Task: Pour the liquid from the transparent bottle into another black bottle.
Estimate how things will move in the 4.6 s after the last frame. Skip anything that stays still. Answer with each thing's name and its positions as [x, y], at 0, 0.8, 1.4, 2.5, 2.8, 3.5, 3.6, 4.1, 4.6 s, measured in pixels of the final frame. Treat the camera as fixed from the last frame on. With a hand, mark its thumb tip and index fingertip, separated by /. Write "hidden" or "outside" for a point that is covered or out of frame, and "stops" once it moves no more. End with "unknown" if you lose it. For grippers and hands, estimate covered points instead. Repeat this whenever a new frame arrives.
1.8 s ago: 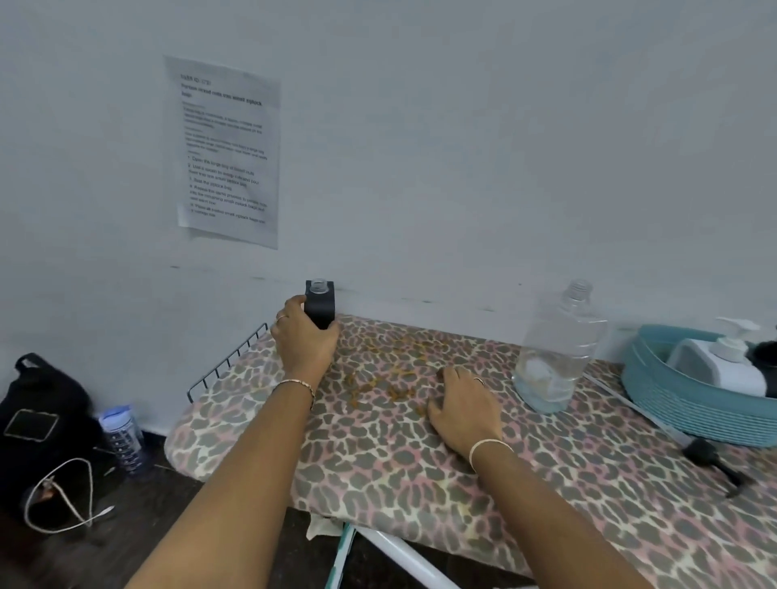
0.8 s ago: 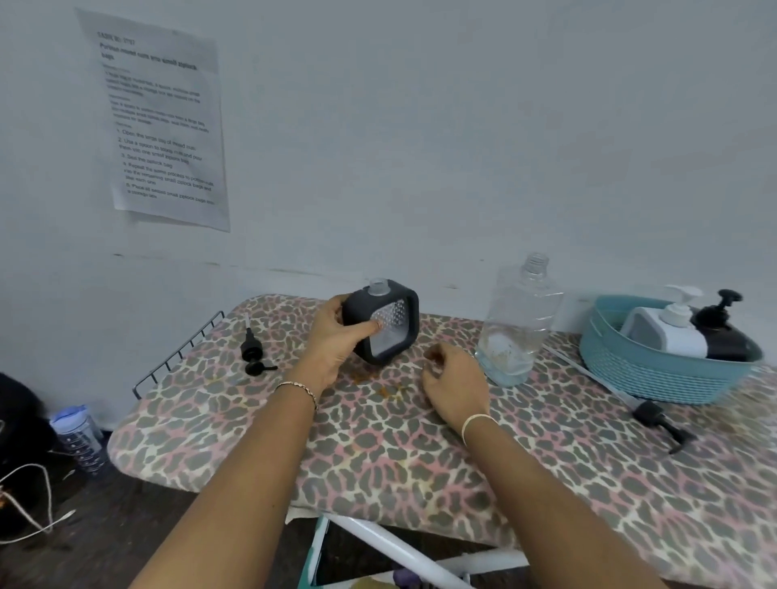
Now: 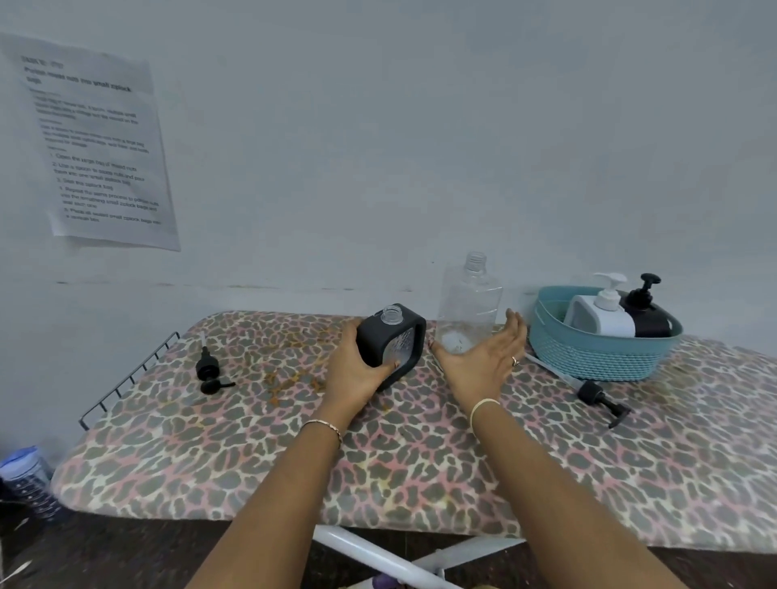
left hand: [397, 361]/[372, 325] [401, 362]/[367, 320] [397, 332]/[374, 310] stops
right hand: [432, 340]/[509, 314] [456, 328]/[466, 296] [494, 336]/[466, 290] [494, 328]/[461, 287] [495, 326]/[460, 285] [494, 322]/[460, 283] stops

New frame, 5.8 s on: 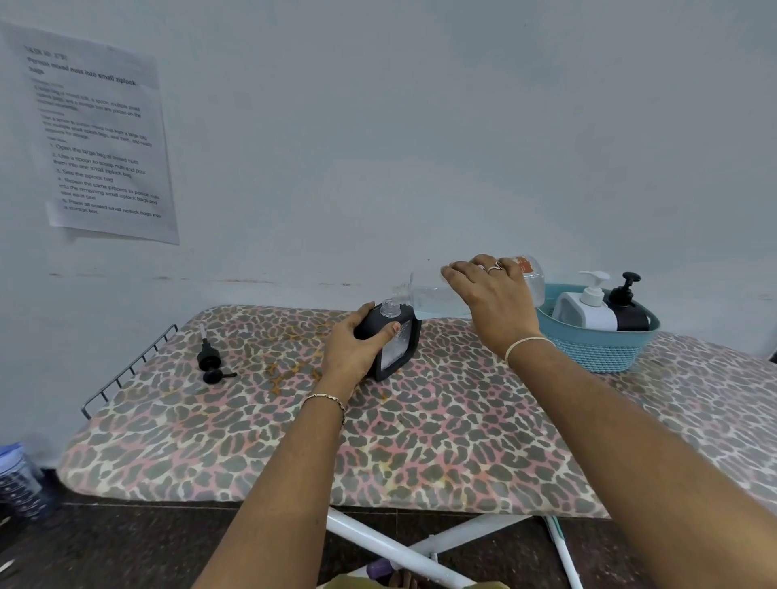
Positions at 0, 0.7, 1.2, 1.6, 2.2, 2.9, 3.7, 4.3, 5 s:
transparent plastic bottle: [469, 289] [468, 287] [467, 283] [467, 280] [464, 275] [462, 269] [457, 262] [448, 250] [434, 238]
right hand: [489, 303]/[454, 272] [489, 301]/[453, 272] [487, 297]/[451, 268] [489, 290]/[451, 268] [493, 286]/[451, 266] [482, 276]/[446, 258] [471, 265]/[440, 254] [454, 248]/[429, 248] [437, 234]/[413, 240]

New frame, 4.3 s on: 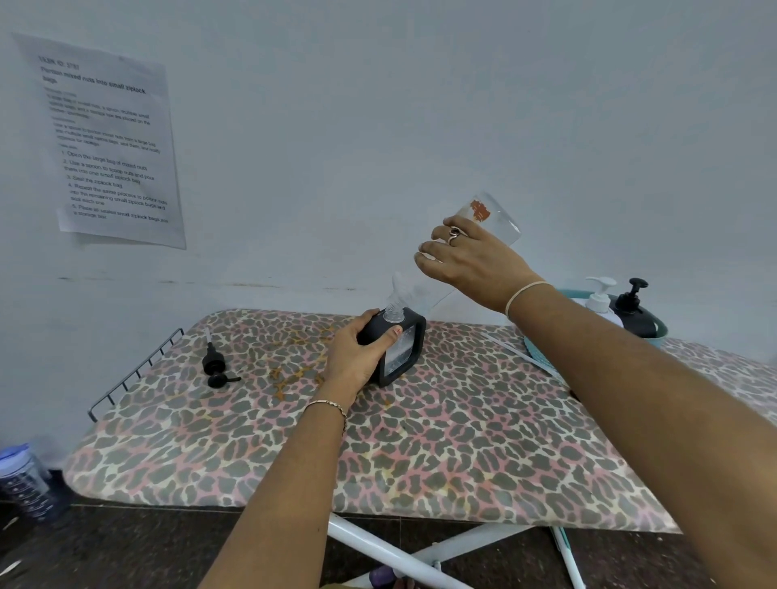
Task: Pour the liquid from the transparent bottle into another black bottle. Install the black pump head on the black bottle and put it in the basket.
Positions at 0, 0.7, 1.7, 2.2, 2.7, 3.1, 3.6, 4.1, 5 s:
transparent plastic bottle: [452, 256] [438, 245] [439, 245] [459, 272] [457, 291] [484, 319] stops
left hand: [399, 328]/[379, 311] [399, 328]/[378, 311] [401, 327]/[378, 312] [398, 328]/[376, 311] [398, 328]/[374, 312] [399, 327]/[377, 311] [399, 328]/[375, 311] [403, 331]/[379, 314] [225, 360]/[242, 334]
right hand: [458, 255]/[433, 254] [441, 240]/[417, 246] [442, 243]/[418, 248] [481, 270]/[444, 256] [466, 306]/[463, 274] [465, 321]/[498, 315] [465, 340]/[500, 331] [456, 352]/[515, 332] [352, 366]/[405, 335]

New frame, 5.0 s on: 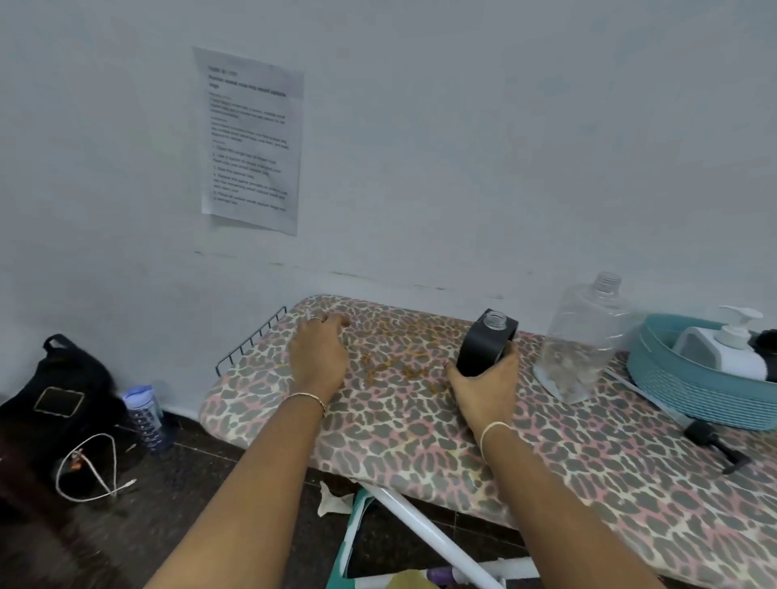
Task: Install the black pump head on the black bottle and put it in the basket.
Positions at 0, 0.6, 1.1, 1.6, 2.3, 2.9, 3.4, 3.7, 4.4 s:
black pump head: [329, 346] [334, 347] [390, 279] [468, 238] [508, 298] [501, 305] stops
left hand: [329, 339]/[345, 318] [324, 354]/[334, 342] [395, 283]/[399, 274] [465, 227]/[469, 236] [511, 289]/[508, 296] [508, 312]/[508, 298] [505, 316]/[506, 287] [518, 313]/[485, 281] [521, 315]/[492, 288]

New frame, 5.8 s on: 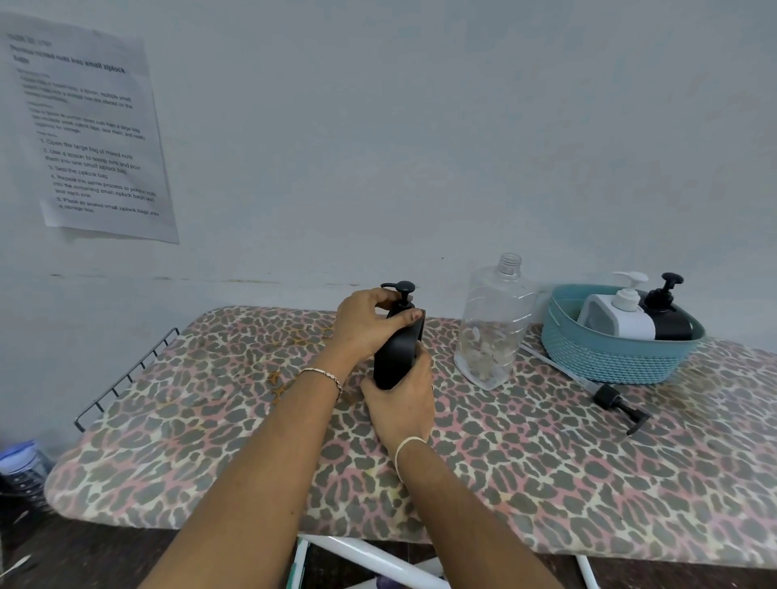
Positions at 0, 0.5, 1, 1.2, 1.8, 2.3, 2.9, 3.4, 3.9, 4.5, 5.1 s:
black square dispenser bottle: [398, 349] [408, 345] [402, 351] [398, 350] [398, 349] [402, 349] [400, 348] [401, 349] [415, 364] [601, 349] [629, 279]
black pump head: [403, 301] [399, 302] [402, 303] [403, 301] [400, 301] [401, 300] [402, 299] [403, 300] [415, 313] [600, 276] [617, 221]
left hand: [420, 312]/[405, 299] [424, 301]/[395, 302] [422, 304]/[402, 302] [419, 305]/[402, 302] [429, 306]/[404, 304] [420, 298]/[398, 297] [415, 307]/[404, 296] [418, 307]/[403, 294] [431, 323]/[412, 306] [622, 298]/[595, 274] [638, 234]/[617, 223]
right hand: [364, 376]/[411, 347] [383, 364]/[415, 345] [383, 370]/[411, 347] [373, 371]/[403, 349] [376, 370]/[408, 344] [379, 371]/[406, 345] [373, 373]/[397, 355] [374, 372]/[400, 348] [381, 390]/[408, 360] [561, 395]/[589, 371] [602, 315]/[632, 303]

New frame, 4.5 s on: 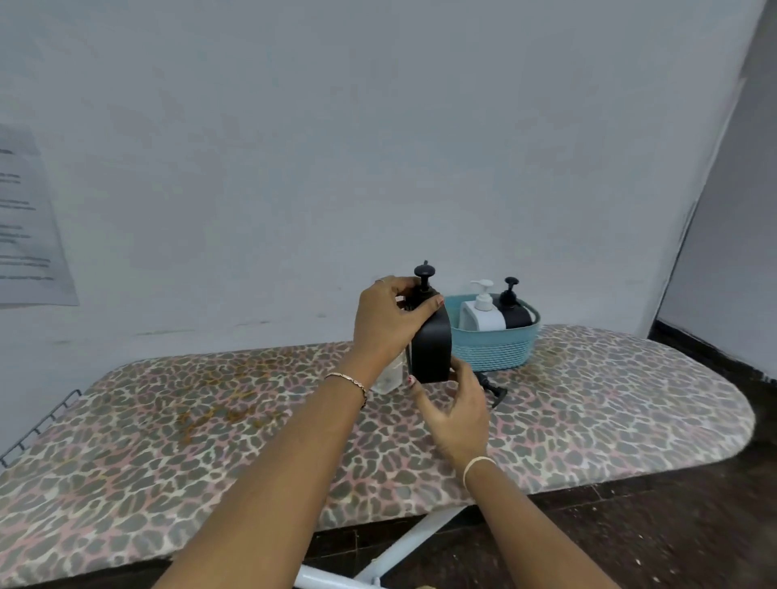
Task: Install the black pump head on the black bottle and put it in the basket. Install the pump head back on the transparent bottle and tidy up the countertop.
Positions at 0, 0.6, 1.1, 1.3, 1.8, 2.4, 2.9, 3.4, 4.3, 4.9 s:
black square dispenser bottle: [429, 338] [464, 285] [460, 311] [463, 318] [464, 319] [453, 317] stops
transparent plastic bottle: [387, 364] [387, 364] [387, 364] [387, 364] [387, 364] [387, 364] [387, 364] [387, 364] [377, 339] [378, 338]
black pump head: [424, 284] [452, 243] [453, 276] [456, 290] [458, 294] stops
black pump head with long clear tube: [486, 384] [486, 384] [486, 384] [486, 384] [486, 384] [475, 381] [477, 369] [468, 294] [474, 182] [452, 184]
left hand: [440, 298]/[425, 283] [467, 251]/[454, 244] [467, 285]/[455, 280] [471, 301]/[457, 294] [449, 306]/[451, 294] [435, 402]/[434, 389] [432, 397]/[433, 382] [391, 324]/[375, 295] [396, 320]/[356, 288] [398, 320]/[357, 287]
right hand: [411, 379]/[438, 359] [454, 315]/[476, 303] [450, 322]/[474, 307] [451, 322]/[471, 312] [462, 326]/[494, 320] [462, 387]/[478, 374] [469, 377]/[480, 364] [452, 296]/[469, 286] [472, 175]/[485, 172] [446, 181]/[456, 177]

